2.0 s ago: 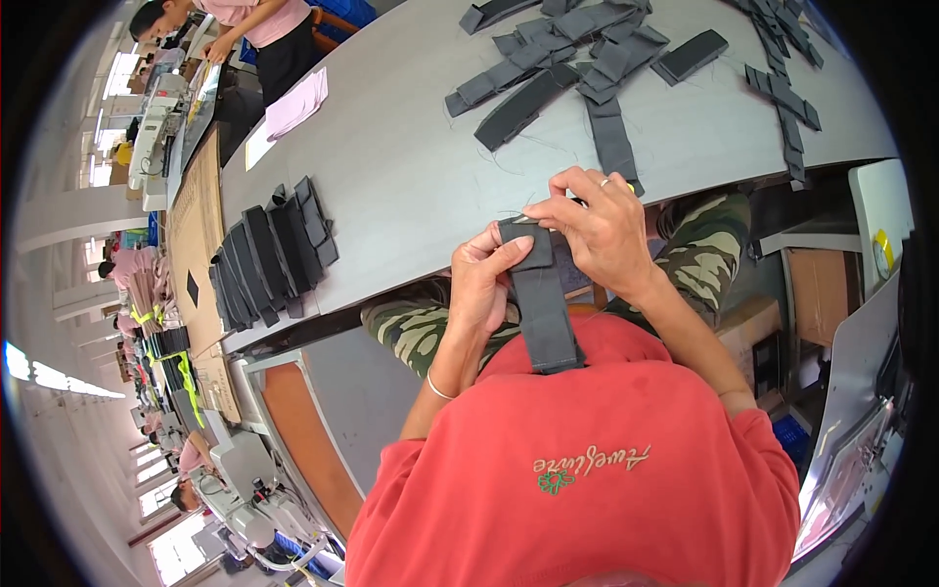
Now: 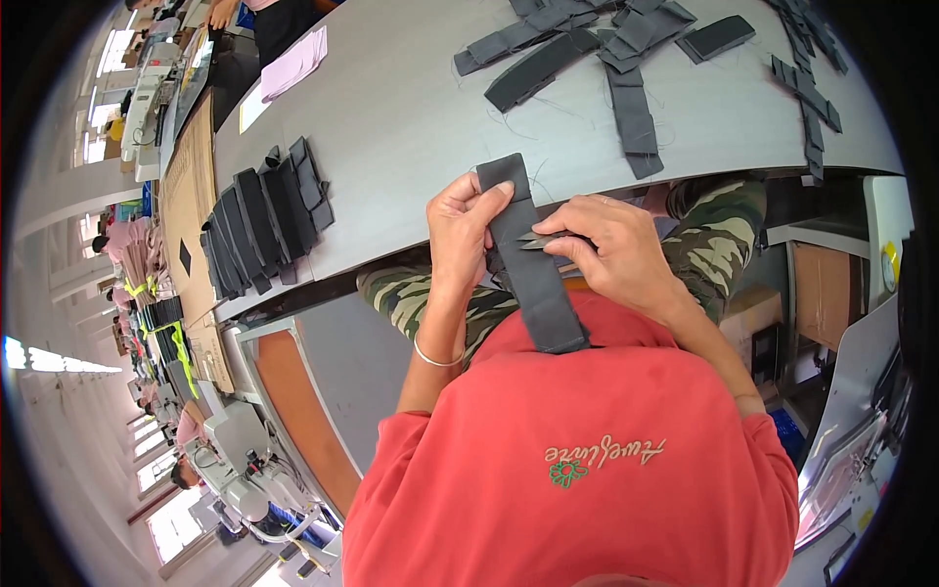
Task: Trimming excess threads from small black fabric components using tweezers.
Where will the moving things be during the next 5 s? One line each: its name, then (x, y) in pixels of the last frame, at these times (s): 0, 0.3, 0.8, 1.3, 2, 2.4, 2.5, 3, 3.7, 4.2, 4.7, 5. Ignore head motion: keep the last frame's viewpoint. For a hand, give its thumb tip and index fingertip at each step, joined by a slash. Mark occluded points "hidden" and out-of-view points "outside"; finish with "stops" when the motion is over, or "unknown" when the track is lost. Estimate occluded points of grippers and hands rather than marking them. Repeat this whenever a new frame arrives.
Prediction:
dark gray fabric strap: (531, 258) (534, 259) (535, 260) (534, 260) (533, 255) (557, 247) (557, 246) (545, 222) (555, 154) (522, 155) (502, 115) (491, 130)
black thread snips with yellow ribbon: (555, 241) (537, 240) (535, 235) (532, 232) (555, 203) (586, 166) (586, 160) (634, 165) (613, 155) (594, 167) (581, 157) (573, 151)
left hand: (503, 183)/(503, 194) (509, 181)/(509, 188) (511, 180)/(512, 187) (511, 178)/(514, 179) (506, 178)/(514, 176) (515, 188)/(522, 162) (523, 206)/(553, 182) (542, 231)/(533, 174) (530, 213)/(548, 138) unknown
right hand: (553, 243)/(552, 230) (538, 245)/(538, 232) (541, 239)/(537, 224) (538, 239)/(534, 227) (539, 221)/(536, 197) (549, 176)/(549, 166) (552, 169)/(552, 166) (588, 164)/(584, 162) (575, 164)/(559, 139) (569, 181)/(550, 151) (569, 160)/(556, 143) (548, 154)/(533, 145)

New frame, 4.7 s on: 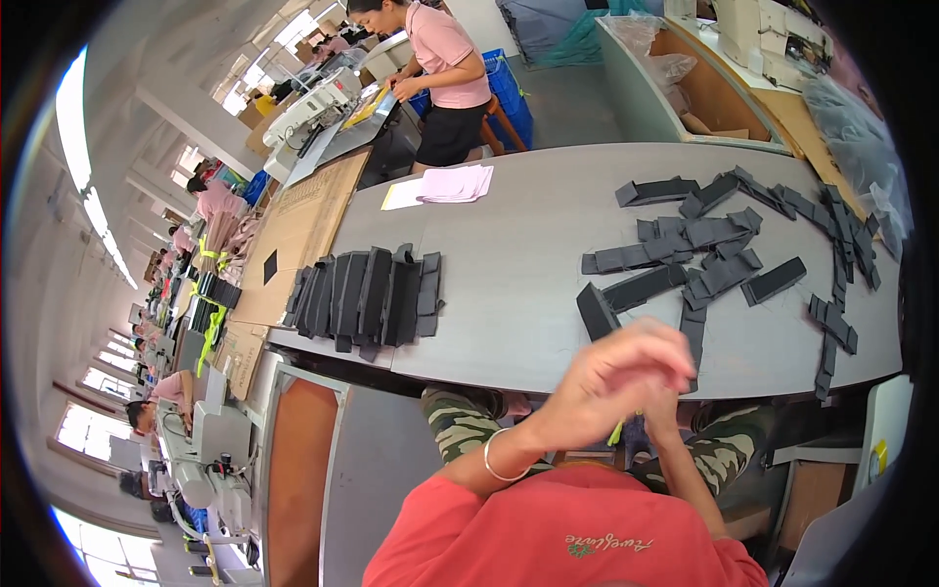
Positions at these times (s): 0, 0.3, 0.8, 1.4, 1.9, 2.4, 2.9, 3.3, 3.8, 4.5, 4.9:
dark gray fabric strap: (600, 316) (590, 325) (552, 339) (520, 356) (511, 369) (499, 362) (519, 343) (532, 345) (536, 344) (553, 360) (566, 372)
black thread snips with yellow ribbon: (643, 366) (639, 360) (603, 379) (589, 404) (582, 400) (581, 376) (640, 358) (575, 361) (591, 356) (614, 350) (595, 331)
left hand: (652, 382)/(674, 377) (560, 351)/(563, 336) (542, 334)/(543, 329) (527, 376)/(524, 343) (530, 395)/(507, 343) (525, 391)/(501, 344) (541, 370)/(522, 327) (554, 371)/(532, 328) (561, 373)/(541, 329) (558, 349)/(536, 319) (572, 369)/(563, 323)
right hand: (633, 365)/(629, 350) (621, 356)/(614, 347) (596, 374)/(589, 368) (581, 408)/(571, 391) (573, 411)/(571, 385) (562, 377)/(565, 370) (621, 357)/(623, 355) (582, 370)/(577, 353) (576, 363)/(571, 352) (608, 353)/(602, 338) (595, 337)/(592, 323)

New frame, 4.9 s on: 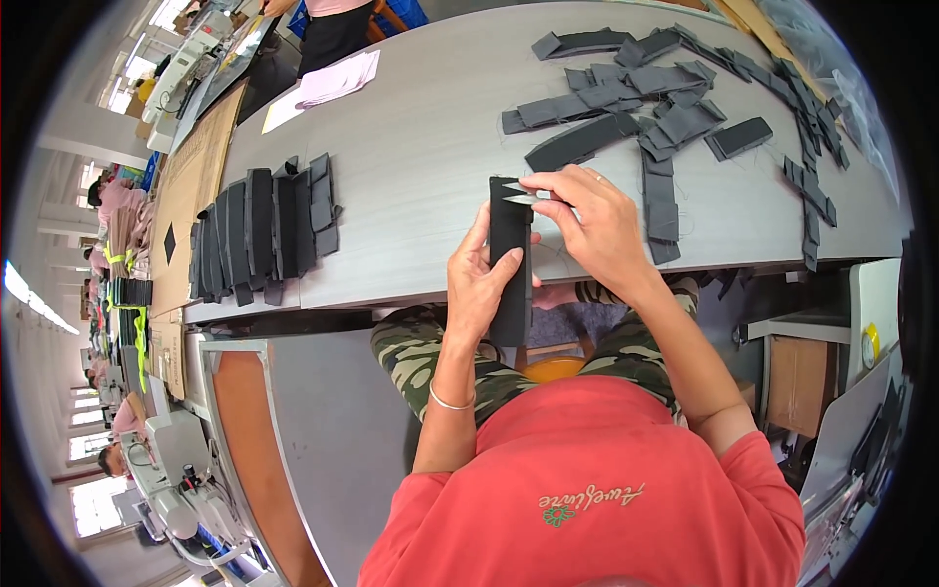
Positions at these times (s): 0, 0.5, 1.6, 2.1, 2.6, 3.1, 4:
dark gray fabric strap: (511, 257) (525, 271) (525, 258) stops
black thread snips with yellow ribbon: (540, 195) (588, 186) (576, 232) (555, 248) (551, 247) (566, 243) (567, 230)
left hand: (518, 251)/(493, 197) (533, 252)/(515, 201) (526, 261)/(508, 202) (527, 260)/(500, 196) (528, 258)/(501, 194) (514, 253)/(491, 193) (510, 270)/(500, 202)
right hand: (541, 203)/(533, 185) (551, 195)/(553, 185) (556, 245)/(553, 222) (551, 250)/(543, 236) (543, 248)/(541, 239) (561, 247)/(554, 233) (561, 234)/(555, 222)

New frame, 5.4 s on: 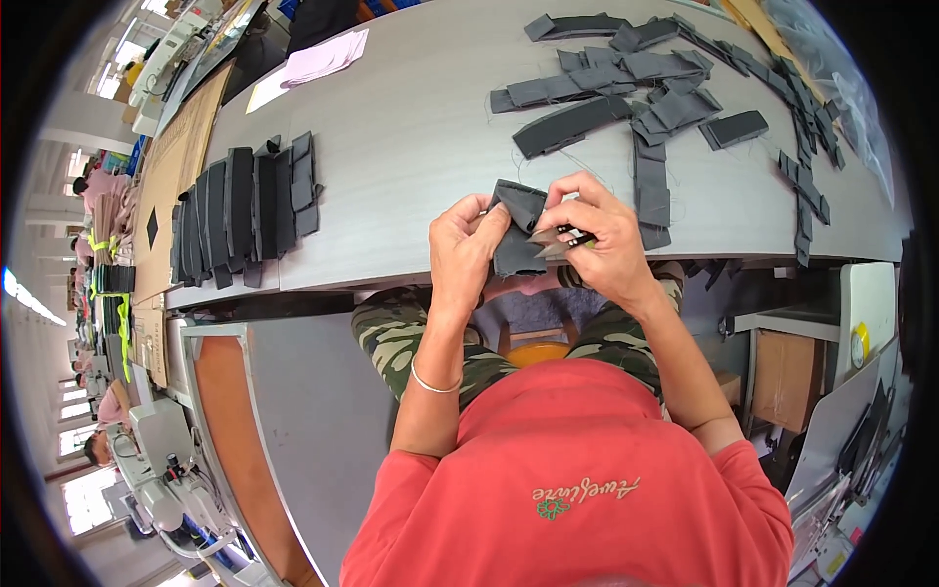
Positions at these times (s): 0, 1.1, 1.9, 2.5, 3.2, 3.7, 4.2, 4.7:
dark gray fabric strap: (516, 230) (519, 235) (480, 225) (491, 242) (477, 200) (477, 202) (480, 203) (488, 206)
black thread snips with yellow ribbon: (565, 239) (548, 200) (556, 198) (550, 191) (552, 218) (536, 238) (570, 212) (537, 260)
left hand: (500, 203)/(511, 207) (502, 217)/(510, 229) (456, 206)/(465, 223) (483, 219)/(483, 218) (485, 237)/(462, 231) (487, 237)/(472, 216) (490, 234)/(452, 196) (477, 221)/(474, 210)
right hand: (560, 232)/(547, 218) (560, 198)/(548, 190) (553, 206)/(543, 184) (562, 195)/(545, 180) (544, 220)/(531, 210) (530, 242)/(528, 227) (541, 226)/(543, 213) (531, 268)/(518, 252)

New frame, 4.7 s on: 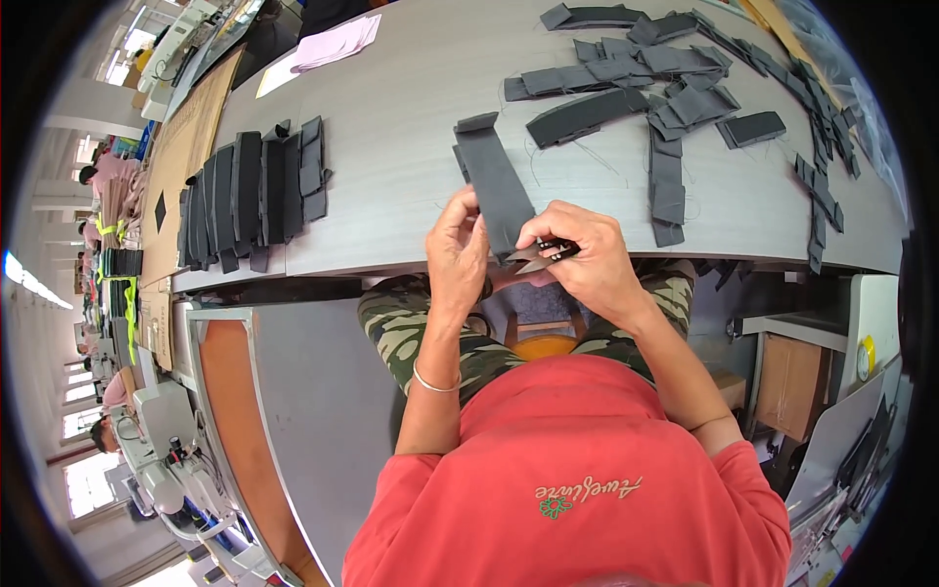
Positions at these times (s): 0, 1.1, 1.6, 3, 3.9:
dark gray fabric strap: (497, 195) (510, 195) (518, 203) (532, 218) (548, 193)
black thread snips with yellow ribbon: (546, 252) (565, 199) (560, 196) (573, 191) (623, 198)
left hand: (485, 211)/(483, 200) (509, 222)/(508, 204) (517, 233)/(517, 221) (543, 206)/(508, 181) (538, 174)/(514, 158)
right hand: (540, 261)/(527, 244) (556, 205)/(554, 183) (542, 209)/(540, 186) (536, 206)/(529, 177) (594, 196)/(596, 189)

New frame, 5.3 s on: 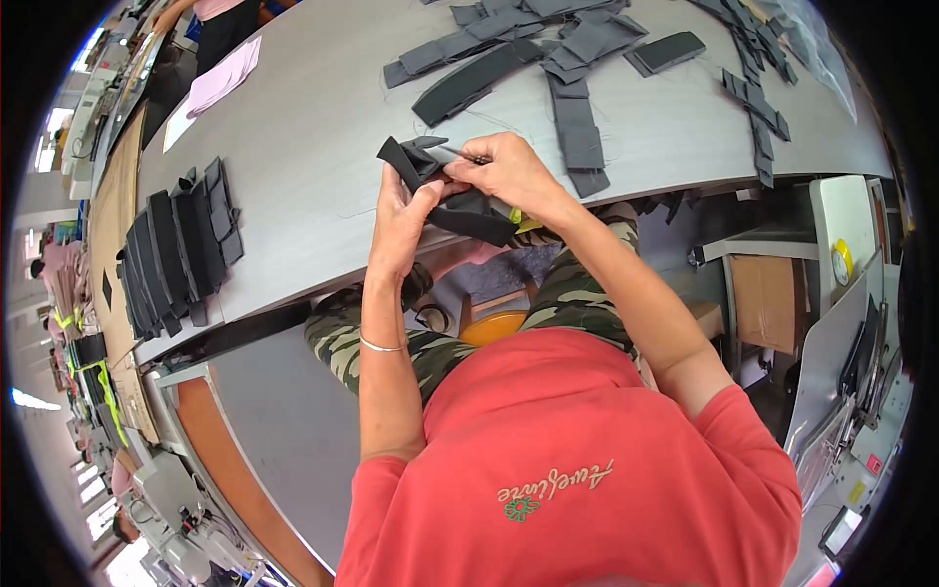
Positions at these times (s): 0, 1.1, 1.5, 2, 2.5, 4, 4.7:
dark gray fabric strap: (443, 191) (459, 198) (460, 199) (458, 203) stops
black thread snips with yellow ribbon: (462, 156) (506, 197) (507, 198) (510, 200) hidden hidden hidden
left hand: (437, 180)/(426, 153) (456, 193)/(445, 163) (457, 194)/(447, 161) (458, 204)/(446, 163) (458, 212)/(445, 168) stops
right hand: (451, 170)/(458, 176) (510, 195)/(505, 188) (512, 190)/(508, 191) (516, 192)/(510, 191) (507, 210)/(500, 207) (498, 209)/(489, 204) (501, 212)/(489, 207)

